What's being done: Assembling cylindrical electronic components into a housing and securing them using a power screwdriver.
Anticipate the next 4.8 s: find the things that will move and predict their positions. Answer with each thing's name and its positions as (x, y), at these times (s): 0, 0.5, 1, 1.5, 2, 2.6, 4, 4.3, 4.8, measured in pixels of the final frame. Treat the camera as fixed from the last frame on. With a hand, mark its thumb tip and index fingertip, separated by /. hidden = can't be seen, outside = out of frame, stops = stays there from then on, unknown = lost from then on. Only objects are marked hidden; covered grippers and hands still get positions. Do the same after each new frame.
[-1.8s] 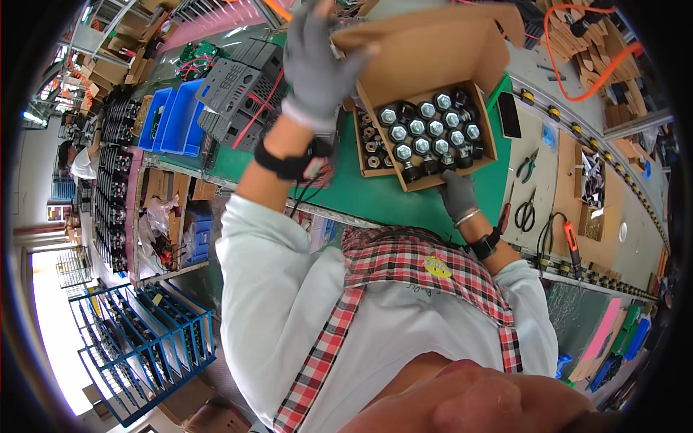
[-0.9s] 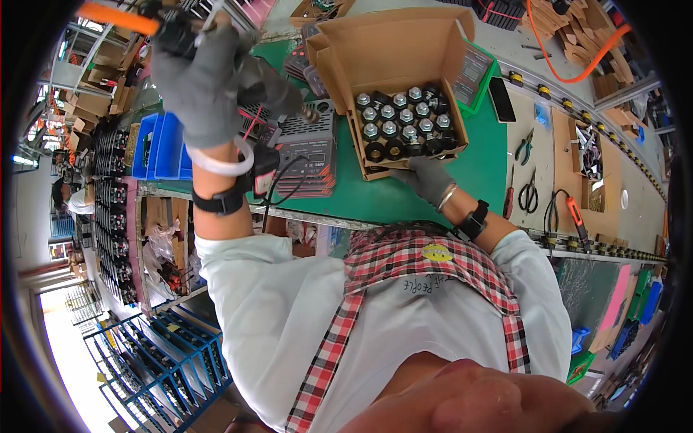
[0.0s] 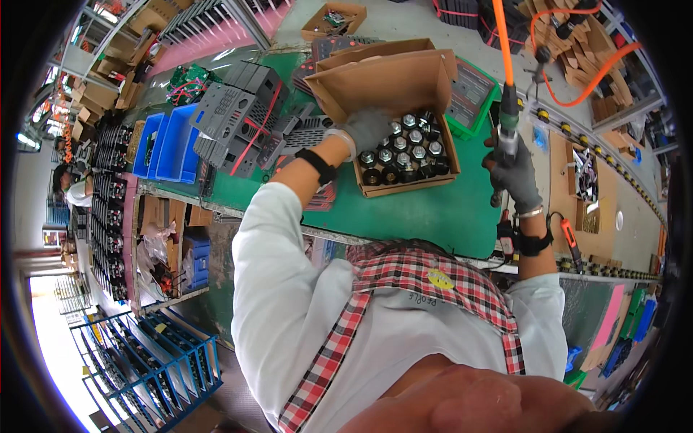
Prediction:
pneumatic power screwdriver with orange hose: (506, 143) (506, 143) (495, 136) (494, 130) (493, 134) (495, 144) (503, 150) (493, 142) (494, 143)
left hand: (375, 136)/(383, 128) (381, 131)/(383, 130) (386, 128)/(389, 122) (384, 126)/(386, 114) (384, 131)/(388, 119) (381, 130)/(380, 129) (424, 115)/(418, 114) (424, 117)/(417, 112) (420, 118)/(413, 106)
right hand: (489, 161)/(495, 134) (498, 162)/(508, 135) (481, 150)/(484, 124) (484, 145)/(486, 119) (484, 147)/(487, 121) (485, 154)/(489, 127) (490, 171)/(499, 148) (484, 166)/(491, 144) (486, 168)/(491, 145)

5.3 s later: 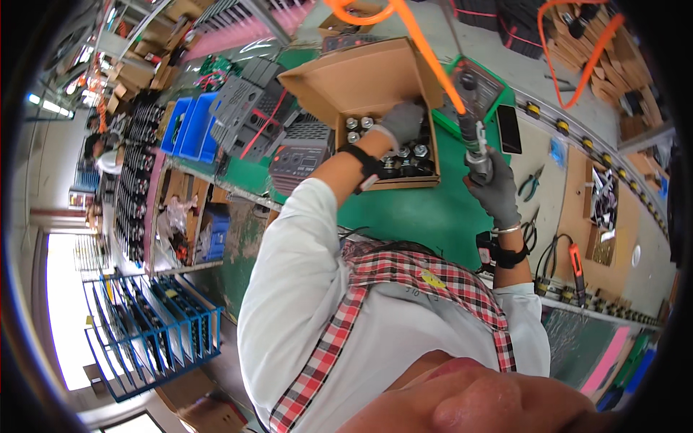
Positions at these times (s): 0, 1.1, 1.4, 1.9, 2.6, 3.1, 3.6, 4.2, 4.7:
pneumatic power screwdriver with orange hose: (475, 154) (475, 154) (483, 154) (477, 154) (474, 153) (474, 152) (473, 152) (480, 154) (488, 144)
left hand: (416, 123)/(417, 116) (411, 132)/(415, 124) (354, 146)/(351, 142) (357, 174)/(358, 167) (364, 167)/(353, 161) (377, 171)/(364, 165) (387, 166)/(386, 159) (390, 177)/(396, 161) (408, 170)/(407, 160)
right hand: (469, 177)/(480, 148) (465, 176)/(478, 147) (469, 177)/(481, 148) (466, 177)/(476, 148) (464, 175)/(474, 146) (464, 175)/(473, 148) (462, 176)/(471, 149) (466, 179)/(477, 150) (476, 159)/(480, 136)

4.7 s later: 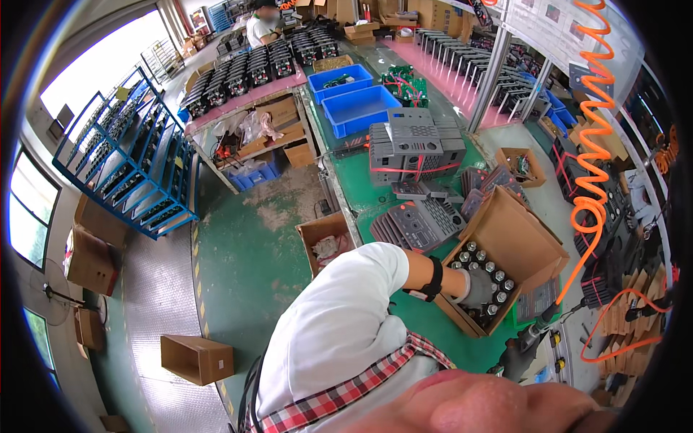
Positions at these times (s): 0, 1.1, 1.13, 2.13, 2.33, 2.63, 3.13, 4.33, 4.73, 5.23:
pneumatic power screwdriver with orange hose: (526, 340) (528, 346) (528, 346) (524, 351) (526, 349) (541, 350) (538, 314) (511, 294) (538, 316) (532, 322)
left hand: (465, 308)/(470, 301) (468, 311)/(474, 305) (468, 312)/(474, 306) (479, 328)/(489, 315) (476, 332)/(482, 321) (468, 282)/(477, 276) (440, 273)/(441, 257) (444, 278)/(442, 260) stops
right hand: (512, 342)/(526, 331) (509, 351)/(527, 339) (509, 351)/(527, 339) (506, 356)/(523, 346) (505, 354)/(525, 341) (520, 350)/(537, 335) (516, 307)/(531, 299) (494, 285)/(509, 280) (514, 305)/(530, 299) (515, 311)/(526, 308)

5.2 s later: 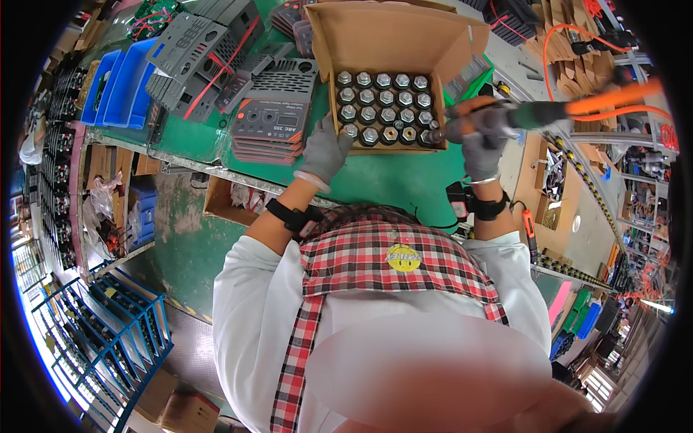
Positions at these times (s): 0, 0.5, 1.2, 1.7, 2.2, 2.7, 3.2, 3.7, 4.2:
pneumatic power screwdriver with orange hose: (492, 120) (474, 90) (459, 48) (444, 42) (465, 61) (451, 68) (453, 77) (462, 85) (444, 81)
right hand: (460, 118)/(471, 107) (442, 90)/(455, 81) (427, 50)/(442, 39) (411, 47)/(423, 36) (421, 63)/(437, 52) (414, 69)/(428, 57) (419, 85)/(432, 71) (425, 87)/(439, 74) (405, 82)/(417, 70)

